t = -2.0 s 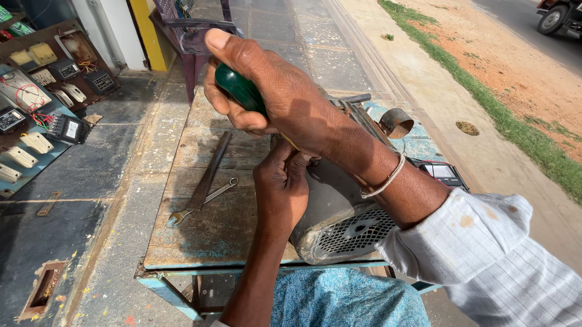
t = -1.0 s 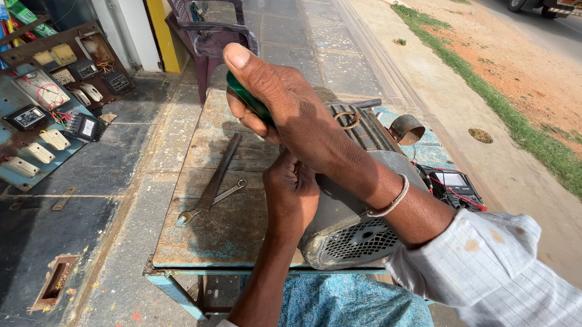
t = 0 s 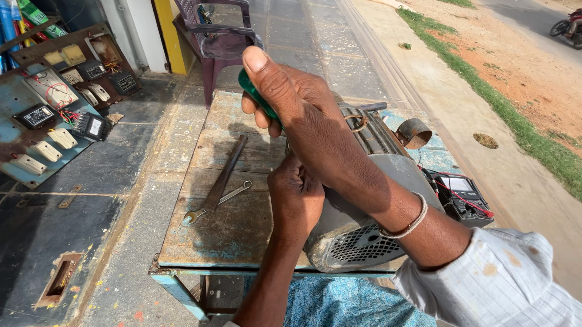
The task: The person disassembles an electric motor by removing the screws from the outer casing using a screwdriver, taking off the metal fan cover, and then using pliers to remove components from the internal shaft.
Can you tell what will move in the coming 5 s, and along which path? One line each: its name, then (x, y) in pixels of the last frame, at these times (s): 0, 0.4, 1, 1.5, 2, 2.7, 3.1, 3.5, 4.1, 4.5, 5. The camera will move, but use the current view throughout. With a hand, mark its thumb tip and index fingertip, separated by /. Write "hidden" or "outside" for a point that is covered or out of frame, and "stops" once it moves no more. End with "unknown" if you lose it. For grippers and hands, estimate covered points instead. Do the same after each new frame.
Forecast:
green-handled screwdriver with yellow shaft: (266, 104) (271, 104) (276, 93) (283, 112) (275, 120) (273, 125) (270, 122) (265, 132) (269, 124) stops
left hand: (323, 159)/(325, 152) (326, 156)/(325, 153) (327, 159)/(323, 141) (330, 163)/(325, 155) (329, 163)/(320, 156) (301, 154)/(306, 139) (307, 157)/(309, 143) (324, 162)/(311, 145) (323, 163)/(323, 168) (327, 159)/(325, 165) (329, 161)/(329, 164)
right hand: (262, 66)/(253, 119) (271, 57)/(259, 113) (287, 51)/(275, 117) (264, 134)/(270, 117) (290, 153)/(292, 127) (291, 157)/(294, 131) (291, 156)/(289, 132) (291, 162)/(291, 140) (288, 155)/(284, 134) (286, 154)/(282, 133) (286, 156)/(281, 140)

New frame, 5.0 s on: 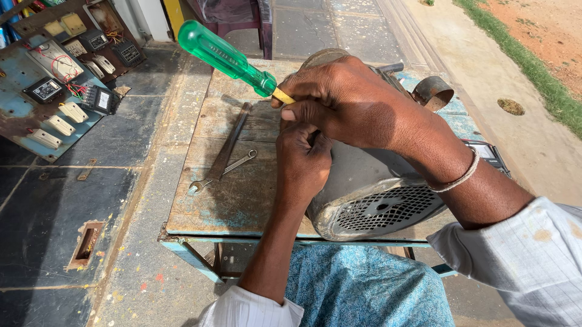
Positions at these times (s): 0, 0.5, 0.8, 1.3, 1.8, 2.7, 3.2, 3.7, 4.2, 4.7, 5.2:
green-handled screwdriver with yellow shaft: (264, 84) (269, 79) (271, 69) (416, 46) (573, 121) (513, 214) (521, 217) (497, 194) (353, 246) (232, 235) (252, 230)
left hand: (333, 127)/(333, 131) (334, 131)/(334, 131) (337, 133)/(329, 134) (346, 134)/(341, 131) (363, 110)/(348, 118) (466, 211)/(471, 201) (483, 211)/(494, 193) (561, 260)/(573, 227) (350, 254)/(342, 228) (228, 240)/(219, 232) (242, 237)/(235, 236)
right hand: (283, 119)/(278, 102) (293, 116)/(288, 94) (300, 109)/(299, 102) (404, 65)/(389, 70) (547, 159)/(530, 160) (516, 240)/(507, 228) (522, 243)/(513, 231) (532, 258)/(531, 235) (411, 272)/(408, 249) (331, 257)/(331, 243) (276, 259)/(278, 242)

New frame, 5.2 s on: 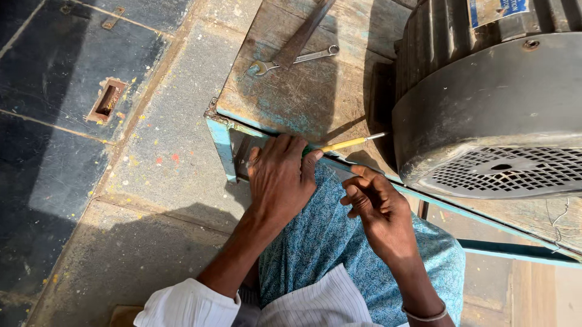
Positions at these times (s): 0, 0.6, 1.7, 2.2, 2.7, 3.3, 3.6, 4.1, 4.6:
green-handled screwdriver with yellow shaft: (329, 148) (377, 190) outside outside outside (427, 249) (401, 237) (389, 216) (385, 213)
grey electric motor with fan cover: (496, 82) (496, 82) (526, 85) (557, 99) outside (540, 141) stops
left hand: (316, 151)/(306, 147) (356, 123)/(352, 127) outside outside/(463, 7) (487, 56)/(469, 40) (393, 267)/(391, 255) (376, 264)/(376, 248) (368, 235)/(370, 220) (364, 230)/(369, 215)
right hand: (350, 189)/(352, 171) (376, 196)/(368, 188) (566, 183)/outside outside outside (464, 217)/(439, 227) (447, 208)/(431, 196) (434, 188)/(434, 170) (432, 188)/(432, 172)

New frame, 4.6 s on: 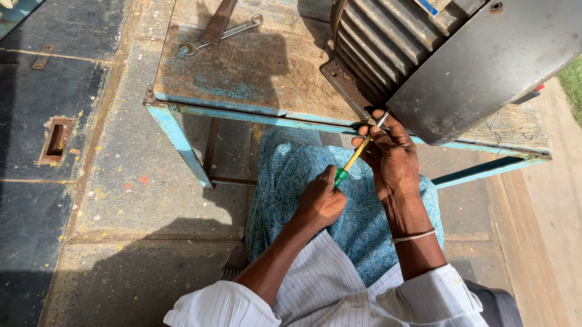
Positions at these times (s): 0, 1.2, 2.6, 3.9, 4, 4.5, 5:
left hand: (333, 192)/(335, 177) (340, 181)/(334, 178) (348, 178)/(337, 169) (338, 174)/(333, 173) (336, 173)/(333, 173) (340, 169)/(335, 165) (344, 170)/(339, 165)
right hand: (377, 128)/(374, 115) (379, 125)/(372, 117) (380, 121)/(373, 125) (379, 122)/(369, 121) (378, 124)/(369, 122) (377, 129)/(370, 123) (377, 127)/(368, 127)

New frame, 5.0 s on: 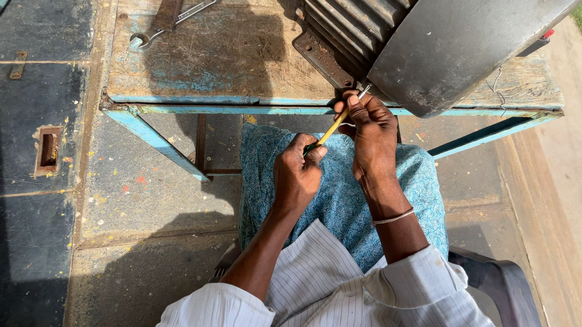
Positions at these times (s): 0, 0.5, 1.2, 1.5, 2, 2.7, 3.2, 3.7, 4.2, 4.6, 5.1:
green-handled screwdriver with yellow shaft: (322, 141) (322, 142) (325, 142) (324, 144) (325, 146) (325, 145) (323, 146) (321, 146) (324, 150) stops
left hand: (325, 149)/(319, 144) (325, 152)/(319, 147) (324, 151)/(322, 149) (327, 154)/(319, 150) (330, 156)/(320, 151) (328, 156)/(321, 155) (324, 160)/(317, 163) (323, 158)/(316, 160) (327, 160)/(320, 162) (331, 162)/(323, 159) (334, 162)/(325, 157)
right hand: (353, 99)/(344, 99) (356, 95)/(347, 100) (355, 93)/(347, 94) (355, 91)/(351, 99) (360, 89)/(351, 95) (362, 92)/(349, 92) (362, 90)/(353, 95) (364, 89)/(355, 96) (356, 96)/(347, 103) stops

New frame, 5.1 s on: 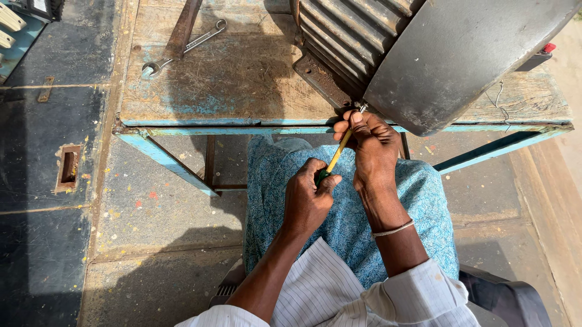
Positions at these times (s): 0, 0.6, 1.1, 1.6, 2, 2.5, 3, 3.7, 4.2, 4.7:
green-handled screwdriver with yellow shaft: (330, 168) (328, 161) (330, 157) (329, 156) (329, 156) (327, 157) (327, 160) (350, 175) (417, 193) (498, 139)
grey electric motor with fan cover: (424, 43) (424, 43) (424, 43) (424, 43) (424, 43) (424, 43) (424, 43) (424, 43) (424, 43) outside
small metal screw: hidden (369, 102) (368, 102) (364, 101) (365, 103) (363, 101) (365, 103) (406, 130) (497, 87) hidden
left hand: (338, 178)/(329, 172) (329, 169)/(327, 168) (327, 164)/(327, 168) (332, 166)/(329, 167) (331, 165)/(330, 166) (331, 165)/(327, 162) (332, 168)/(327, 164) (349, 182)/(343, 182) (439, 176)/(423, 155) (527, 133)/(447, 36)
right hand: (356, 113)/(346, 115) (375, 107)/(361, 100) (377, 106)/(360, 97) (373, 106)/(361, 102) (374, 106)/(359, 100) (370, 105)/(360, 103) (374, 106)/(360, 101) (414, 132)/(399, 134) (502, 93)/(499, 92) outside/(564, 38)

